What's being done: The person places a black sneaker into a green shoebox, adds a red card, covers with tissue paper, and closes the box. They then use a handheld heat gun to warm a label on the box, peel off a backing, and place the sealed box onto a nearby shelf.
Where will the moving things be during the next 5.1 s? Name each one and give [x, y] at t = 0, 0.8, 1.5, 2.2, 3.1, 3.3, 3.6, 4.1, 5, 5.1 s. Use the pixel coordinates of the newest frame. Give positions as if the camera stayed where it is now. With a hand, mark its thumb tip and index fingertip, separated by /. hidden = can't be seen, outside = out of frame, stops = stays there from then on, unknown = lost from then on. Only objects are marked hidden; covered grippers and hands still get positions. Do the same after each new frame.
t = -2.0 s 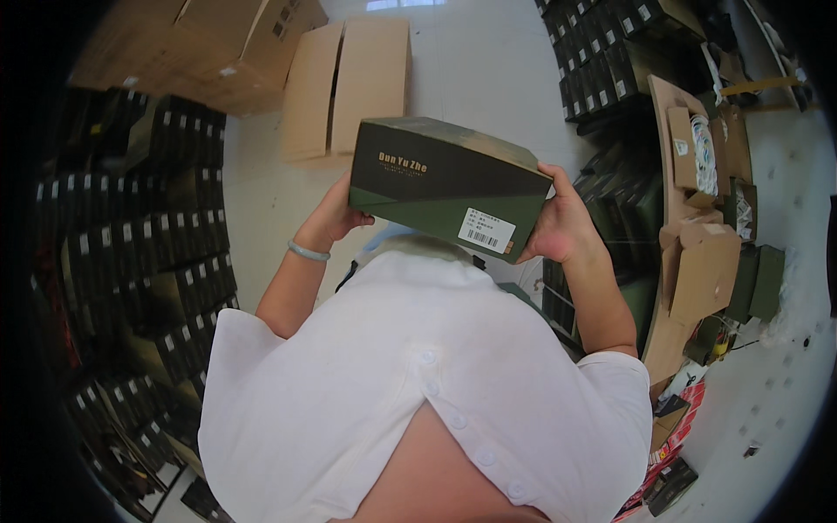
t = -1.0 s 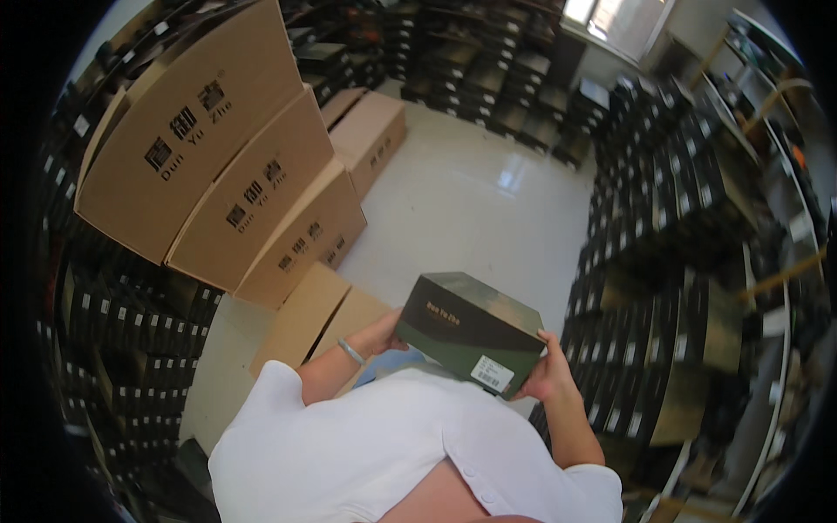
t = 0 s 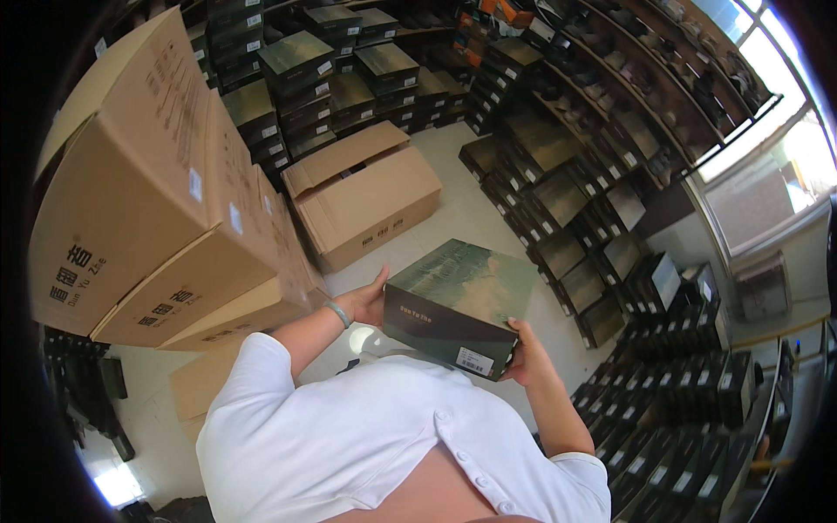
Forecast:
green shoebox with barcode sticker: [459, 305] [480, 40] [429, 10] [383, 14] [383, 27] [384, 27] [380, 35] [386, 33] [395, 33] [395, 33]
left hand: [385, 262]/[417, 296] [444, 113]/[448, 124] [420, 63]/[398, 70] [420, 144]/[411, 157] [437, 163]/[431, 173] [439, 171]/[432, 182] [439, 181]/[431, 190] [434, 168]/[427, 178] [434, 136]/[430, 141] [442, 100]/[444, 107]
right hand: [515, 319]/[496, 325] [539, 119]/[523, 139] [443, 68]/[432, 82] [397, 55]/[407, 49] [416, 66]/[400, 56] [406, 66]/[401, 53] [401, 58]/[406, 75] [411, 58]/[414, 68] [405, 116]/[402, 121] [413, 131]/[411, 144]

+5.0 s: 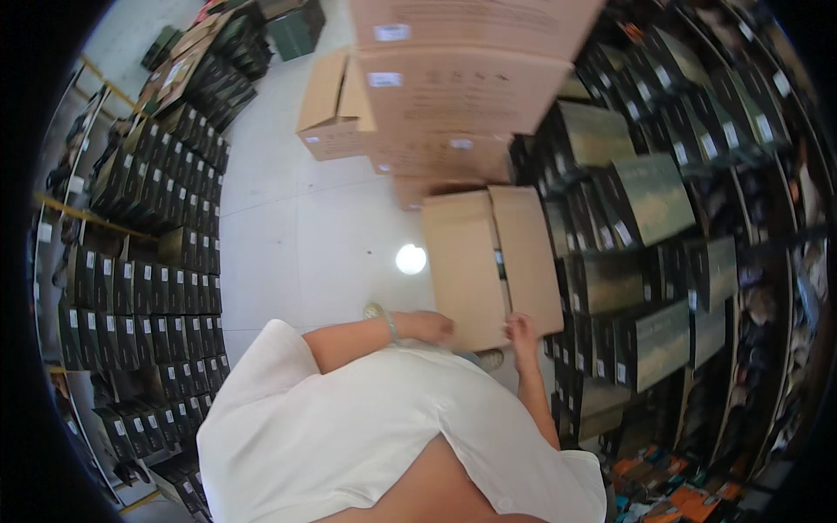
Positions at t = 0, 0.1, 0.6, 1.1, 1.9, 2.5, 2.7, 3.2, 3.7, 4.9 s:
left hand: [448, 338]/[450, 334] [454, 349]/[452, 353] [267, 204]/[279, 224] [243, 92]/[252, 99] [206, 51]/[209, 54] [249, 2]/[251, 5] outside outside outside outside
right hand: [516, 326]/[514, 322] [424, 289]/[418, 286] [209, 242]/[216, 264] [195, 141]/[194, 163] [182, 82]/[179, 95] [223, 17]/[219, 29] [240, 7]/[236, 18] outside outside outside

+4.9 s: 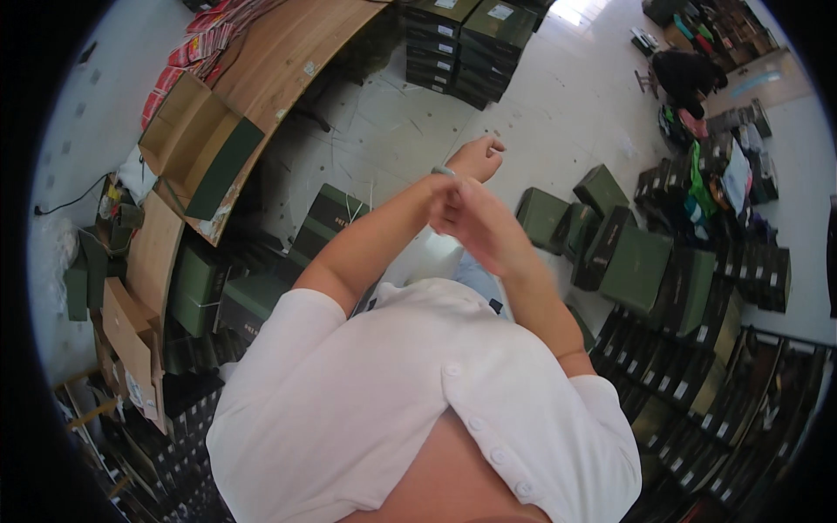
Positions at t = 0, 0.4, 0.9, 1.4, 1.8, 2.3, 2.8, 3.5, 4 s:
green shoebox with shipping label on lid: [500, 22] [500, 22] [500, 22] [500, 22] [500, 22] [499, 29] [504, 12] outside outside
left hand: [495, 154]/[499, 145] [512, 112]/[514, 102] [460, 100]/[457, 97] [330, 187]/[328, 192] [362, 149]/[361, 157] [372, 109]/[371, 117] [373, 114]/[371, 121] [395, 19]/[394, 22] outside
right hand: [457, 193]/[427, 194] [458, 68]/[440, 74] [436, 44]/[422, 49] [526, 55]/[523, 75] [533, 59]/[512, 69] [525, 69]/[504, 78] [514, 52]/[520, 68] [531, 33]/[515, 44] outside

